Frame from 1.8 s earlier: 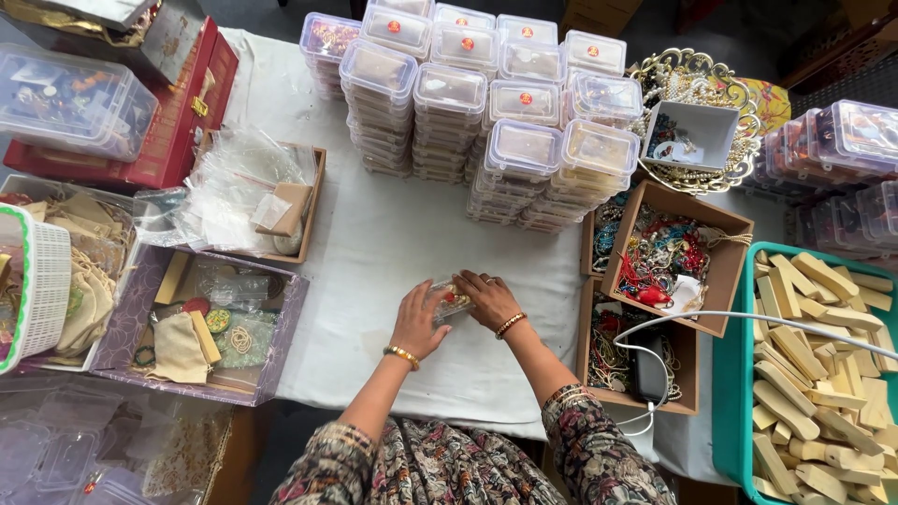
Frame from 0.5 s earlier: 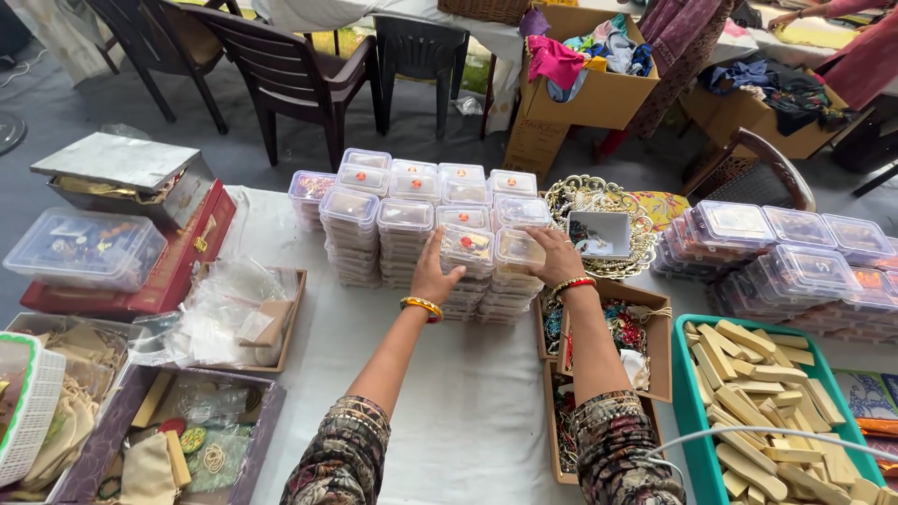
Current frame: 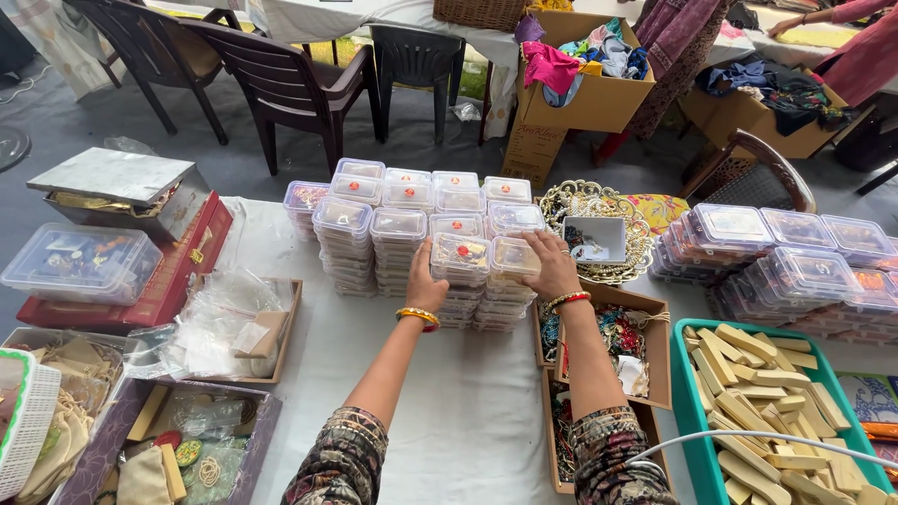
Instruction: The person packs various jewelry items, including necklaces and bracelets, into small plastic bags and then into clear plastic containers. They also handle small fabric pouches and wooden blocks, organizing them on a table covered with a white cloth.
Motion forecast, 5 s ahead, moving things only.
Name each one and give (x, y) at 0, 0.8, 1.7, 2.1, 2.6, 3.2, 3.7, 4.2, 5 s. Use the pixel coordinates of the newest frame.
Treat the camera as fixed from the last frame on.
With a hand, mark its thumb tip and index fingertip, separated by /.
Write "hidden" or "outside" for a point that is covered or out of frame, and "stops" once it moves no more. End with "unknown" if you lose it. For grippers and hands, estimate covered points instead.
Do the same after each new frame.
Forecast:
clear plastic jewelry container with red sticker: (460, 255) (459, 235) (451, 255) (453, 254) (460, 259) stops
clear plastic container with purple-rimmed lid: hidden (443, 260) (405, 215) stops
left hand: (440, 280)/(426, 236) (440, 273)/(425, 214) (395, 238)/(388, 197) (418, 252)/(411, 230) (456, 277)/(430, 249) (432, 292)/(406, 264) (411, 331)/(396, 309) (386, 448)/(383, 418) (395, 233)/(413, 183)
right hand: (519, 282)/(524, 232) (472, 264)/(476, 218) (465, 278)/(458, 238) (473, 271)/(482, 237) (521, 274)/(528, 247) (533, 305)/(551, 285) (498, 365)/(509, 343) (474, 434)/(481, 395) (470, 460)/(482, 397)

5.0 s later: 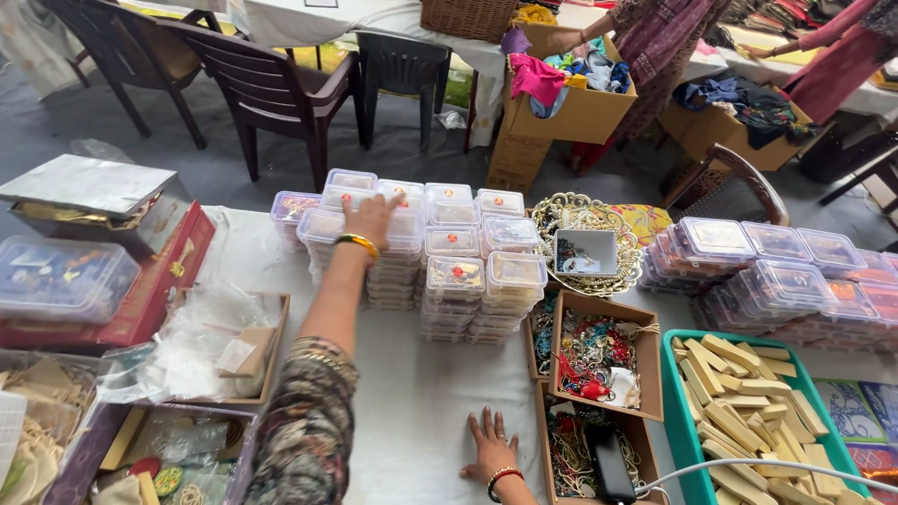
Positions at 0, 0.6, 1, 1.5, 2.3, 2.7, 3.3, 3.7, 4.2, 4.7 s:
clear plastic container with purple-rimmed lid: (397, 230) (325, 217) stops
red thread bracelet: hidden hidden hidden hidden hidden (568, 361) (495, 419) (436, 408) (454, 427) (442, 440)
left hand: (383, 245)/(401, 194) (335, 242)/(294, 180) (341, 245)/(309, 196) (348, 307)/(320, 278) (416, 465)/(420, 429) (429, 497)/(433, 457) (497, 433)/(497, 401) (353, 385)/(371, 386) (432, 434)/(438, 460) (439, 443)/(443, 462)
right hand: (461, 478)/(473, 411) (462, 477)/(473, 408) (463, 477)/(473, 407) (464, 475)/(472, 405) (591, 365)/(588, 360) (563, 367)/(565, 363) (495, 422)/(493, 413) (477, 430)/(475, 423) (467, 407)/(469, 402) (444, 432)/(447, 426)

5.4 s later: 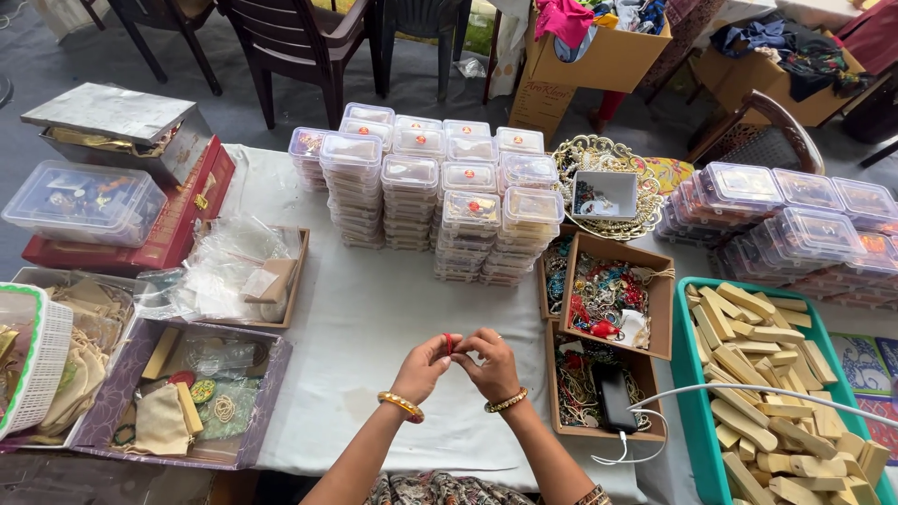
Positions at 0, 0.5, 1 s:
red thread bracelet: (449, 344) (456, 370) (458, 361)
left hand: (449, 356)/(461, 338) (455, 380)/(459, 380) (455, 364)/(455, 363)
right hand: (452, 355)/(458, 349) (451, 377)/(439, 357) (449, 375)/(452, 370)

